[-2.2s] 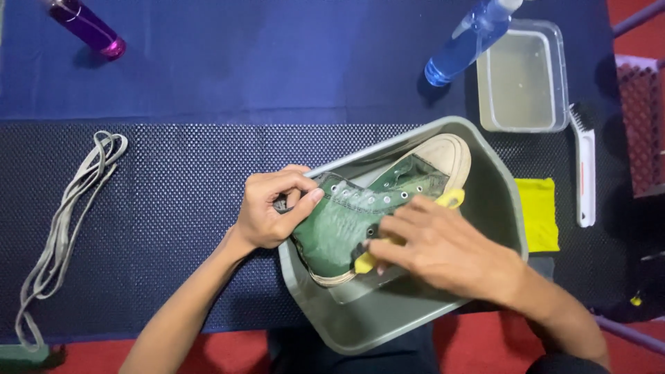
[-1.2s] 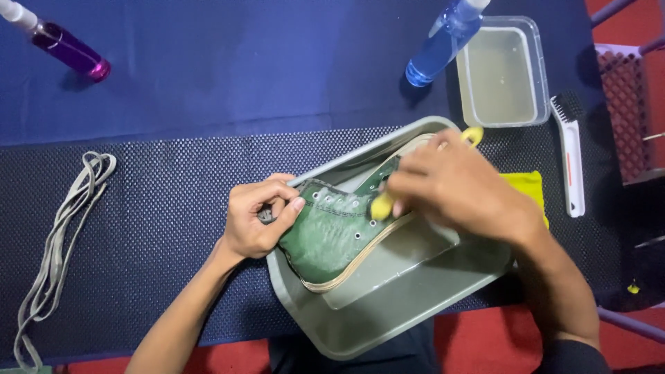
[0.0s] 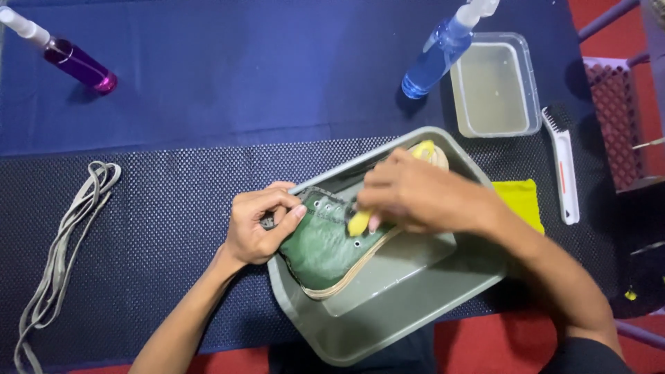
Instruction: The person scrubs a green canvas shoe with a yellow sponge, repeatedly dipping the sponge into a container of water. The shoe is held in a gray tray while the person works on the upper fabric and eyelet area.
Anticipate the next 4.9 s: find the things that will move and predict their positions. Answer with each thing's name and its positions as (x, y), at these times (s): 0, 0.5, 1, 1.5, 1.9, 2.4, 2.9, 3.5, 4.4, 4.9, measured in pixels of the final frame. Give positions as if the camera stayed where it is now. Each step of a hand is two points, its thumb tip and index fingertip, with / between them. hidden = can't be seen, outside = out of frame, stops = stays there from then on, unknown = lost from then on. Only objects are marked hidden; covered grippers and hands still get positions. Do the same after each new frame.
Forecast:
yellow scrub brush: (391, 187) (376, 169) (354, 187) (356, 174) (356, 178) (361, 176) (348, 218) (352, 227) (354, 241) (368, 247)
right hand: (370, 218)/(362, 217) (348, 203)/(355, 193) (324, 226)/(336, 214) (322, 213)/(339, 200) (321, 215)/(335, 203) (313, 211)/(331, 201) (314, 255)/(320, 241) (322, 263)/(333, 249) (326, 278)/(328, 269) (340, 286)/(343, 276)

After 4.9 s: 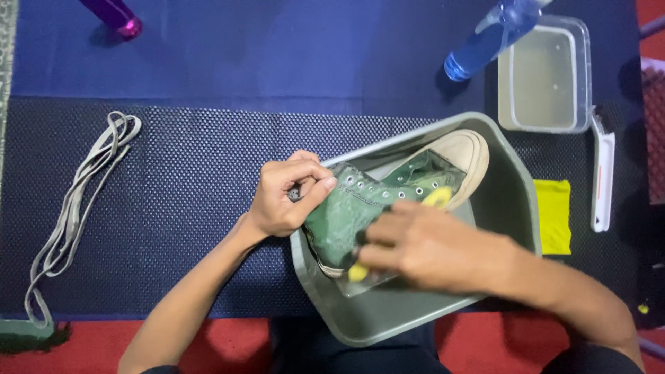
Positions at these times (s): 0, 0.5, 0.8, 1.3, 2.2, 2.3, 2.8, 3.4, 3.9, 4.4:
yellow scrub brush: (399, 235) (449, 202) (522, 183) (589, 128) (419, 178) (409, 166) (402, 157) (403, 178) (427, 167) (425, 177)
left hand: (333, 180)/(336, 190) (334, 182)/(337, 193) (336, 185)/(334, 196) (341, 188)/(340, 192) (336, 188)/(342, 177) (336, 186)/(343, 179) (331, 184)/(337, 188) (333, 183)/(337, 187) (331, 183)/(333, 191) (332, 186)/(339, 193)
right hand: (366, 272)/(370, 261) (409, 231)/(417, 222) (496, 206)/(488, 178) (575, 128)/(590, 111) (410, 192)/(378, 192) (388, 186)/(368, 184) (399, 161)/(362, 169) (382, 193)/(361, 195) (420, 174)/(400, 184) (414, 194)/(407, 198)

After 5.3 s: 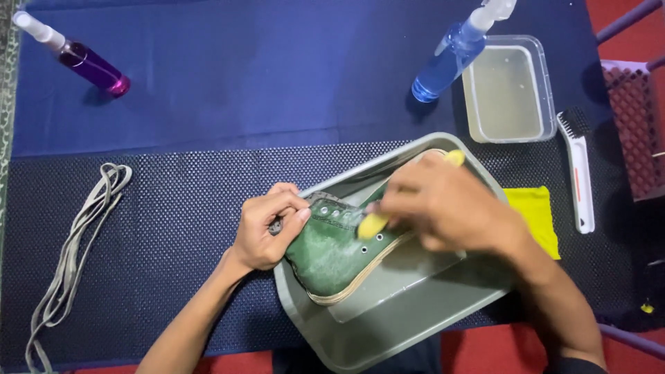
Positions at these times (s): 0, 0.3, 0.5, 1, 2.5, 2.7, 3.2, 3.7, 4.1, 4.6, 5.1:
yellow scrub brush: (412, 192) (410, 213) (414, 214) (428, 208) (426, 184) (460, 175) (469, 179) (484, 178) (574, 110) (548, 123) (479, 184)
right hand: (406, 218)/(390, 218) (400, 231)/(394, 234) (409, 239)/(394, 242) (441, 242)/(405, 228) (415, 203)/(389, 199) (454, 191)/(422, 191) (470, 200)/(430, 191) (458, 193)/(446, 188) (575, 115)/(574, 97) (542, 127)/(539, 114) (466, 203)/(434, 194)

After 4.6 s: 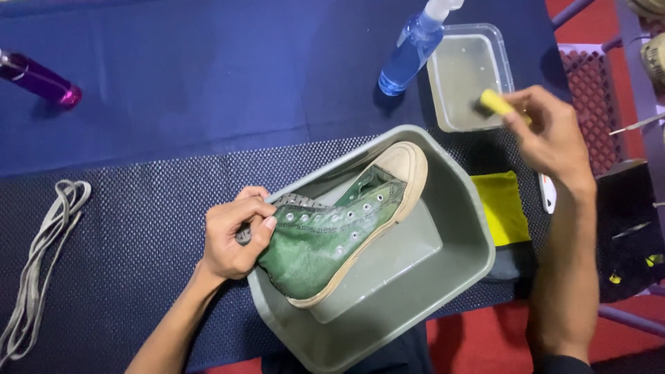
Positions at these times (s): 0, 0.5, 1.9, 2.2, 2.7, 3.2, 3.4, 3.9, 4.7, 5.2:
yellow scrub brush: (509, 110) (445, 176) (453, 157) (426, 168) (431, 164) (423, 163) (435, 161) (440, 158) (436, 163) (442, 158)
right hand: (503, 114)/(500, 102) (434, 195)/(403, 188) (427, 176)/(409, 174) (414, 194)/(380, 183) (411, 185)/(388, 185) (398, 183)/(381, 180) (421, 184)/(393, 174) (435, 172)/(396, 175) (430, 189)/(386, 179) (421, 181)/(395, 174)

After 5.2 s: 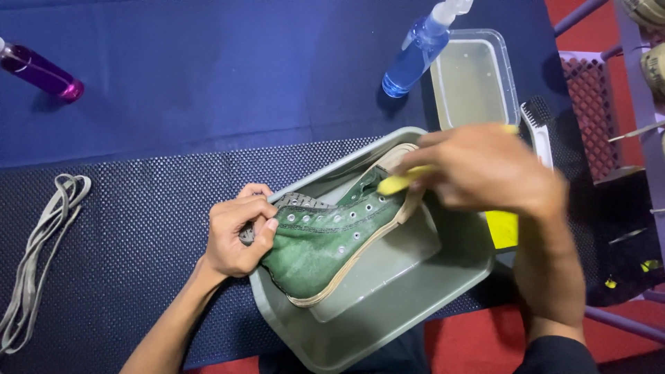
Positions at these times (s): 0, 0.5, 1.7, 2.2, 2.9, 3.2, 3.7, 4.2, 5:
yellow scrub brush: (447, 159) (464, 159) (442, 174) (431, 176) (413, 176) (422, 164) (403, 169) (380, 182) (374, 174)
right hand: (425, 182)/(399, 174) (447, 173)/(417, 169) (421, 204)/(398, 194) (409, 200)/(387, 194) (409, 197)/(372, 197) (403, 188)/(383, 183) (394, 191)/(368, 192) (372, 214)/(340, 206) (368, 194)/(333, 198)

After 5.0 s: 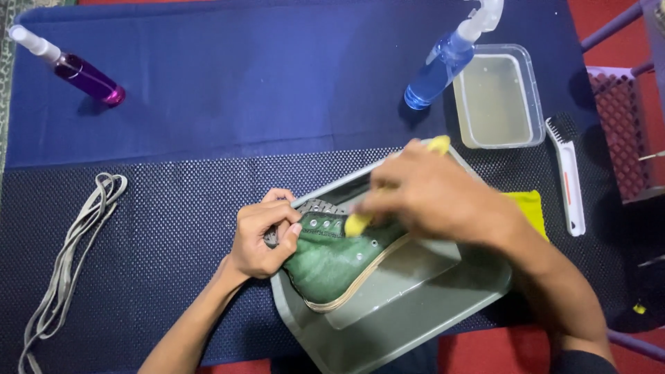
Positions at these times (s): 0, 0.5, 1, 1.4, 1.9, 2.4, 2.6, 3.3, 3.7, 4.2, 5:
yellow scrub brush: (397, 185) (383, 188) (372, 195) (375, 182) (357, 198) (354, 222) (358, 223) (377, 222) (386, 219) (390, 234) (423, 222)
right hand: (390, 204)/(356, 206) (378, 201)/(346, 214) (360, 213)/(335, 219) (374, 191)/(340, 203) (355, 209)/(313, 214) (348, 235)/(313, 248) (345, 234)/(316, 243) (376, 242)/(342, 248) (392, 250)/(351, 245) (378, 259)/(360, 264) (413, 250)/(382, 242)

